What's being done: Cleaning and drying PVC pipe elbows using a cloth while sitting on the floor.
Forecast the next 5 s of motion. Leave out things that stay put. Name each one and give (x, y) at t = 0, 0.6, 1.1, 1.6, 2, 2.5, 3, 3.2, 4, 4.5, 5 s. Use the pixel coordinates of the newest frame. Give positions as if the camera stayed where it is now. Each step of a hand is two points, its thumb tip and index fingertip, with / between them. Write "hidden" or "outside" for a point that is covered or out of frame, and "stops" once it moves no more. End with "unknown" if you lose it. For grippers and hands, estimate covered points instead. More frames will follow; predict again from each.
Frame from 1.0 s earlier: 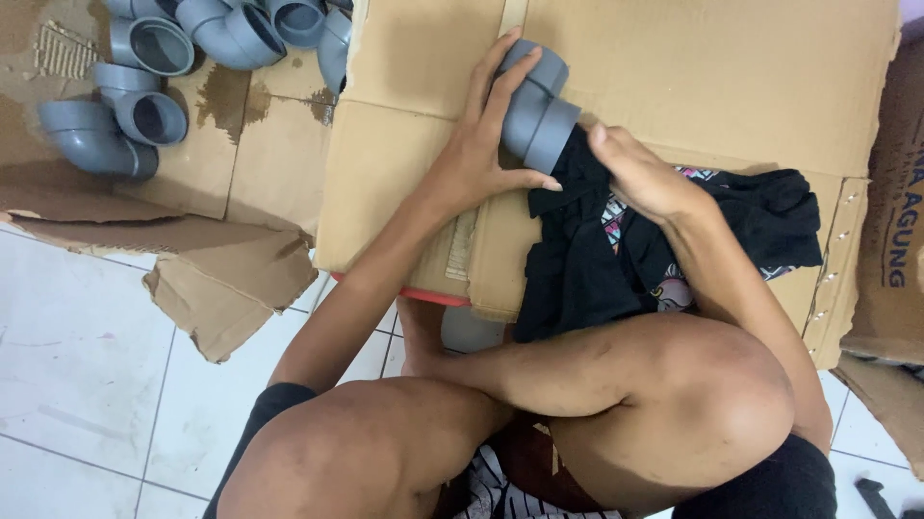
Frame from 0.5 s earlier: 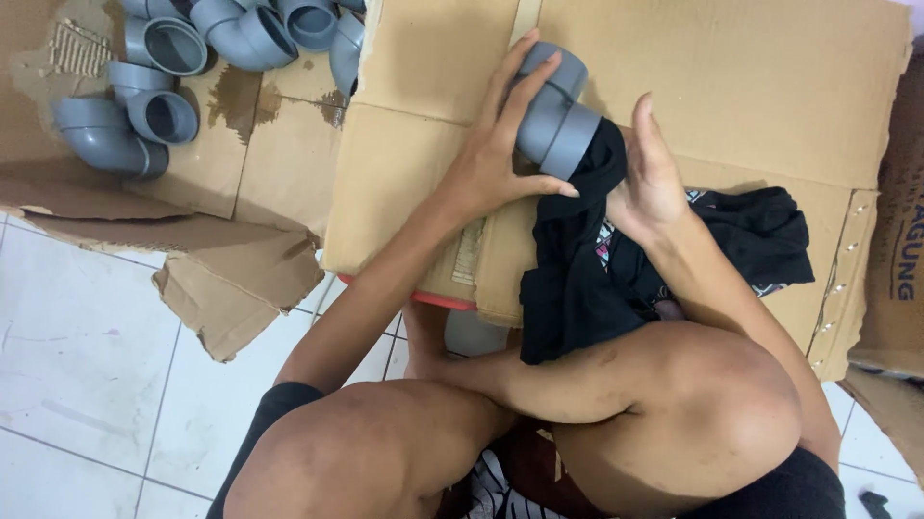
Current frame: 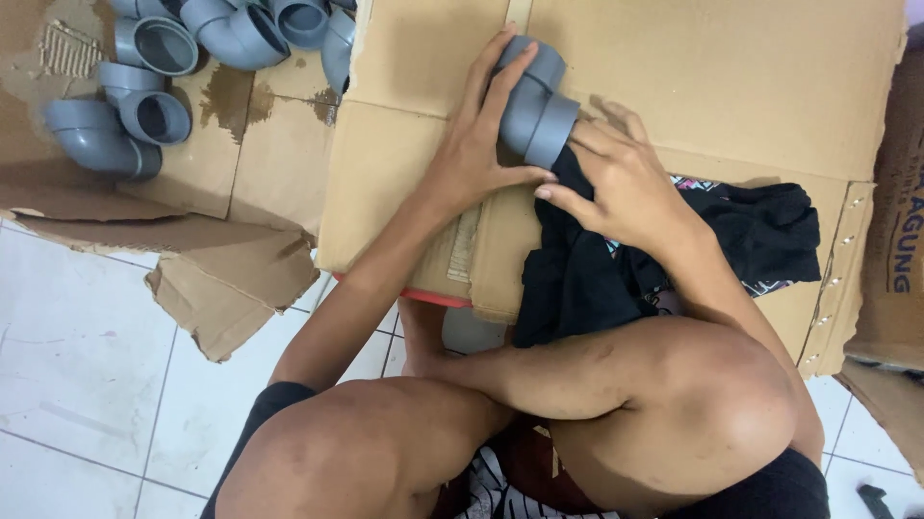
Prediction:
gray PVC pipe elbow: (533, 102) (538, 111) (518, 94) (524, 96) (547, 123) (543, 109) (539, 115) (540, 114) (550, 123) (553, 122) (541, 115)
left hand: (568, 176)/(533, 50) (568, 188)/(543, 60) (558, 169)/(513, 44) (563, 173)/(524, 45) (571, 193)/(559, 75) (576, 194)/(544, 57) (567, 189)/(545, 68) (572, 200)/(548, 67) (575, 214)/(559, 73) (580, 208)/(566, 75) (577, 197)/(550, 63)
right hand: (536, 190)/(553, 147) (539, 199)/(576, 171) (528, 216)/(567, 156) (571, 168)/(547, 174) (545, 197)/(543, 192) (659, 122)/(550, 125) (537, 204)/(548, 170) (583, 164)/(572, 164) (587, 169)/(558, 184) (574, 162)/(561, 153) (565, 163)/(559, 141)

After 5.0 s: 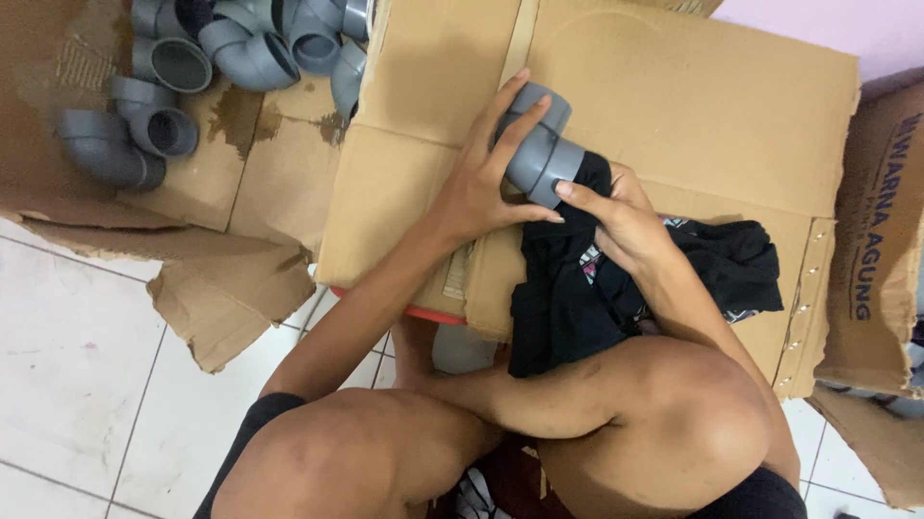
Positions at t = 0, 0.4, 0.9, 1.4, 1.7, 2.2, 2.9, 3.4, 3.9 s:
left hand: (569, 221)/(546, 101) (570, 220)/(563, 105) (567, 232)/(561, 111) (564, 221)/(528, 82) (563, 220)/(522, 78) (561, 237)/(536, 94) (560, 235)/(539, 94) (562, 237)/(540, 93) (552, 232)/(529, 104)
right hand: (558, 189)/(552, 170) (561, 193)/(551, 170) (559, 200)/(548, 178) (553, 188)/(542, 167) (553, 190)/(544, 173) (545, 202)/(554, 216) (538, 217)/(534, 218) (544, 217)/(527, 190) (541, 220)/(551, 215)

